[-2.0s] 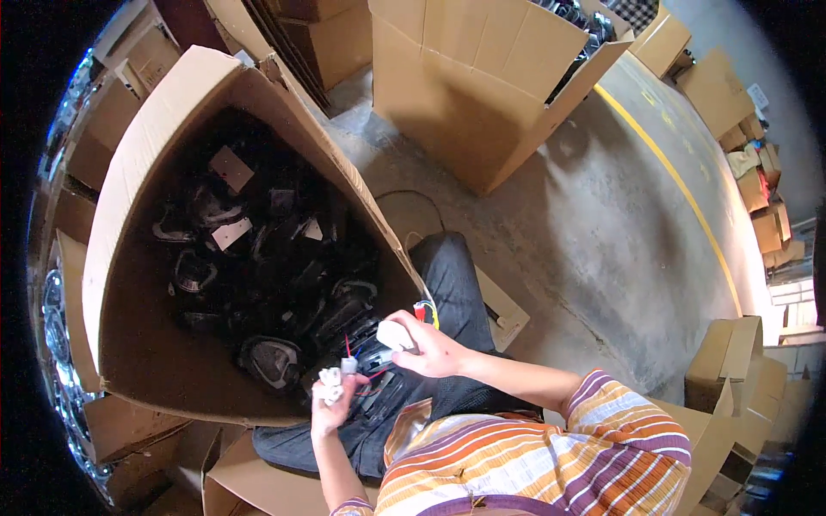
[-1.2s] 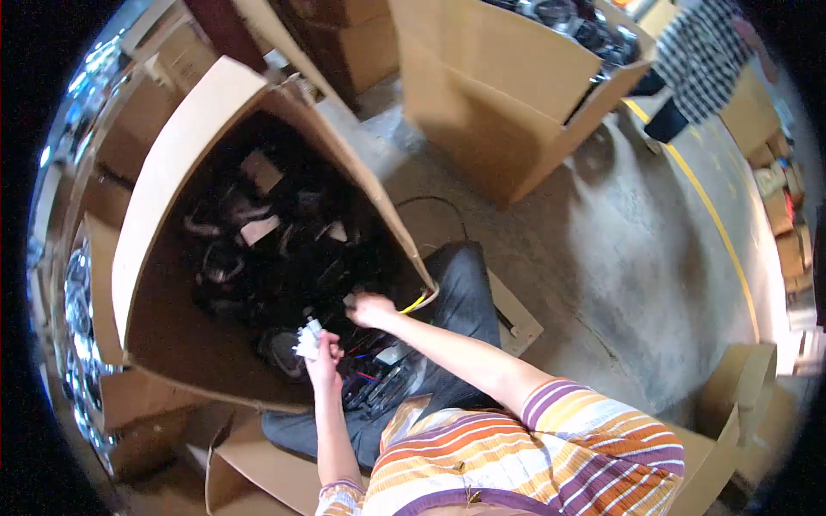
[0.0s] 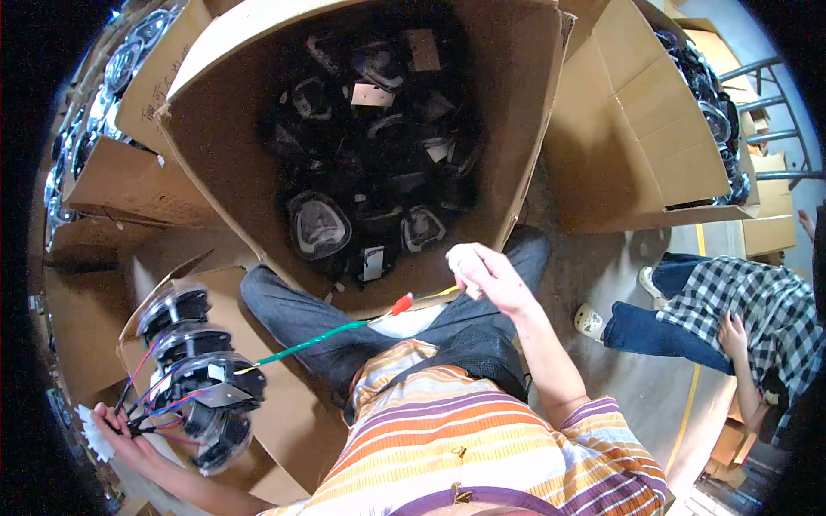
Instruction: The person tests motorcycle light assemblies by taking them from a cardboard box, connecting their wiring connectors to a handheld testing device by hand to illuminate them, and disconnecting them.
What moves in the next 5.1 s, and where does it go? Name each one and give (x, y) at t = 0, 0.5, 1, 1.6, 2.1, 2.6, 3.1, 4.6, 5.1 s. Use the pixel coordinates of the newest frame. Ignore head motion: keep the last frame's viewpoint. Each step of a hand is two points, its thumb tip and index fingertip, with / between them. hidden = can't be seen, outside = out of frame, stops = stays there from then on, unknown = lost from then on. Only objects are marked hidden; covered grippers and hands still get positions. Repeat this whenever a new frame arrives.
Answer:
white handheld tester with coloured wires: (465, 266) (466, 260) (547, 258) (545, 226) (514, 262) (493, 256) (459, 250) (458, 319) (477, 296)
bunch of black lights with white plugs: (200, 377) (191, 370) (250, 349) (229, 405) (239, 387) (260, 362) hidden hidden hidden
left hand: (96, 414)/(100, 404) (138, 390)/(141, 385) (197, 301)/(197, 304) (167, 429)/(173, 429) (188, 376)/(185, 384) (203, 336)/(202, 333) (207, 391)/(205, 377) (210, 378)/(212, 381) (208, 366)/(216, 364)
right hand: (462, 265)/(453, 260) (471, 258)/(451, 250) (557, 258)/(536, 238) (568, 221)/(535, 203) (524, 255)/(503, 235) (492, 260)/(476, 247) (456, 248)/(447, 243) (455, 323)/(449, 316) (478, 300)/(466, 282)

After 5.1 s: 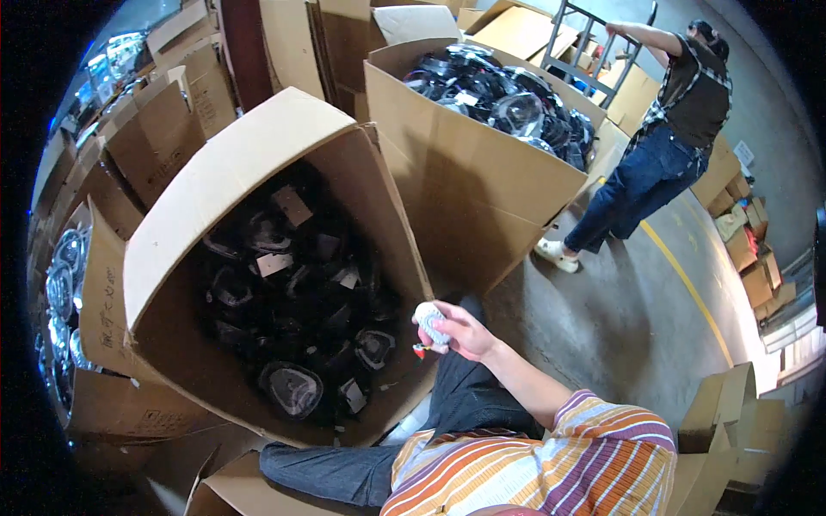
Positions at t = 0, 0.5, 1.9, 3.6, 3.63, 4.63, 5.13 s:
white handheld tester with coloured wires: (431, 322) (494, 282) (458, 329) (403, 365) (404, 364) (403, 348) (402, 345)
left hand: outside (377, 405)/(388, 408) (416, 365)/(419, 368) (395, 375)/(399, 379) stops
right hand: (434, 323)/(417, 321) (499, 275)/(483, 272) (448, 332)/(443, 331) (404, 371)/(396, 370) (404, 371)/(396, 371) (405, 364)/(396, 348) (404, 362)/(394, 345)

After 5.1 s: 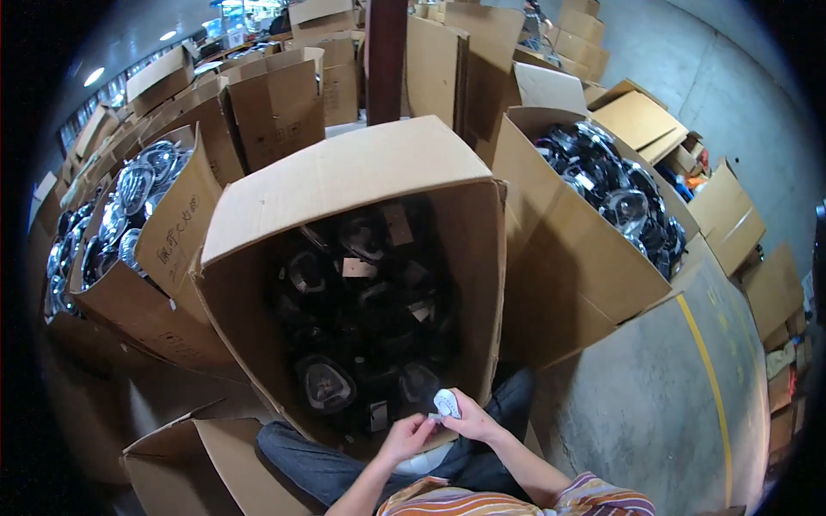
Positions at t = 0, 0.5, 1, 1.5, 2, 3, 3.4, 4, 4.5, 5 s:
white handheld tester with coloured wires: (447, 404) (441, 414) (454, 420) (438, 411) (451, 414) (446, 414) (436, 420) (449, 398) stops
left hand: (432, 422)/(433, 430) (208, 404)/(243, 387) (185, 411)/(214, 395) (185, 333)/(216, 320) (161, 381)/(179, 365) (376, 420)/(372, 414) (390, 423)/(385, 421) (406, 428)/(415, 430) (422, 431)/(427, 418) (426, 428)/(426, 404)
right hand: (442, 419)/(440, 401) (441, 428)/(436, 410) (448, 436)/(444, 417) (434, 427)/(433, 409) (447, 429)/(445, 410) (443, 429)/(438, 412) (434, 433)/(428, 416) (444, 414)/(438, 396) stops

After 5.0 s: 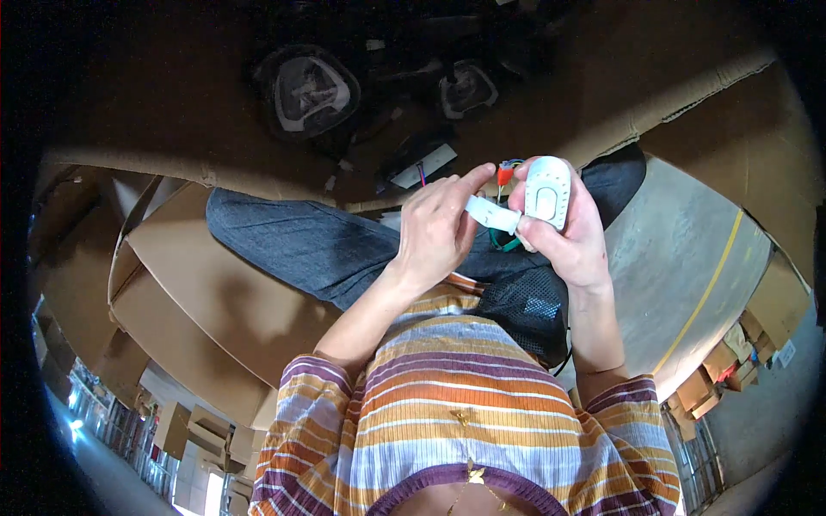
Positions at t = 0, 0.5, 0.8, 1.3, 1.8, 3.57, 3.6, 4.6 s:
white handheld tester with coloured wires: (546, 193) (552, 194) (569, 198) (583, 200) (571, 187) (543, 156) (538, 155) (597, 208)
black light assembly with metal bracket: (422, 164) (406, 160) (406, 163) (428, 173) (391, 141) (447, 127) (443, 125) (449, 131)
left hand: (474, 211)/(491, 172) (468, 202)/(476, 163) (494, 207)/(506, 173) (518, 215)/(523, 184) (374, 159)/(383, 155) (401, 139)/(395, 142) (402, 140)/(394, 140) (482, 239)/(491, 214)
right hand: (522, 227)/(521, 177) (530, 214)/(535, 176) (545, 221)/(547, 177) (582, 193)/(572, 167) (553, 211)/(558, 173) (525, 179)/(530, 140) (523, 178)/(528, 139) (570, 238)/(570, 179)

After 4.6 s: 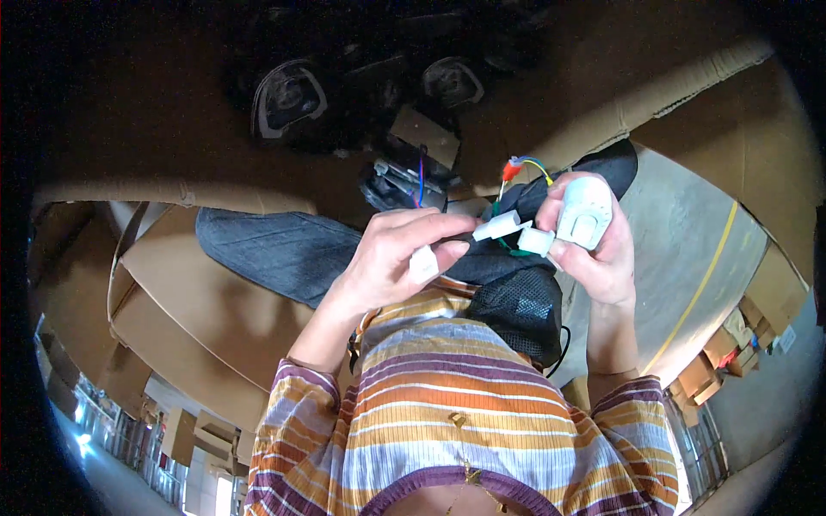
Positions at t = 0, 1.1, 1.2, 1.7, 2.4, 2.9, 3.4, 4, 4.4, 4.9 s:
white handheld tester with coloured wires: (583, 214) (565, 252) (572, 246) (571, 250) (606, 232) (593, 189) (560, 183) (537, 193) (526, 198) (526, 198)
black light assembly with metal bracket: (425, 137) (451, 167) (452, 183) (451, 194) (440, 212) (426, 161) (453, 157) stops
black light assembly with metal bracket: (403, 188) (403, 199) (402, 203) (400, 215) (393, 212) (386, 168) (404, 151) stops
left hand: (464, 248)/(472, 222) (477, 259)/(475, 276) (476, 272)/(476, 282) (493, 303)/(491, 295) (491, 293)/(489, 282) (383, 163)/(392, 181) (335, 149)/(326, 149) (325, 146)/(320, 146) (329, 127)/(317, 131) (320, 139)/(319, 143)
right hand: (554, 246)/(555, 184) (552, 281)/(548, 222) (556, 282)/(548, 223) (563, 267)/(551, 226) (601, 258)/(591, 207) (593, 213)/(581, 169) (548, 210)/(542, 164) (521, 224)/(514, 178) (515, 225)/(508, 184) (514, 225)/(505, 184)

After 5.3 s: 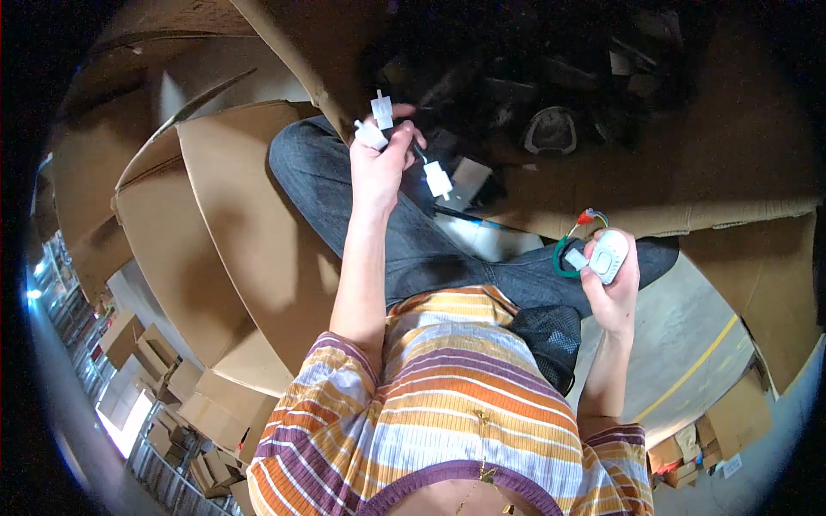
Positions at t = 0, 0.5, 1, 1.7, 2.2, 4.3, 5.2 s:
white handheld tester with coloured wires: (607, 257) (613, 290) (648, 291) (634, 287) (621, 288) (669, 310) (667, 279)
black light assembly with metal bracket: (467, 183) (493, 196) (492, 176) (487, 172) hidden hidden hidden
black light assembly with metal bracket: (439, 148) (457, 166) (526, 191) (523, 191) hidden hidden hidden
black light assembly with triangular clear lens: (419, 95) (408, 136) (555, 219) (551, 216) (472, 159) (405, 123) (500, 114)
left hand: (410, 127)/(415, 120) (478, 220)/(500, 199) (532, 263)/(551, 248) (523, 254)/(540, 243) (524, 268)/(544, 256) (505, 176)/(504, 171) (556, 235)/(588, 210)
right hand: (588, 269)/(599, 237) (593, 303)/(606, 264) (621, 312)/(634, 267) (608, 305)/(620, 269) (612, 303)/(615, 266) (642, 314)/(668, 285) (644, 290)/(658, 255)

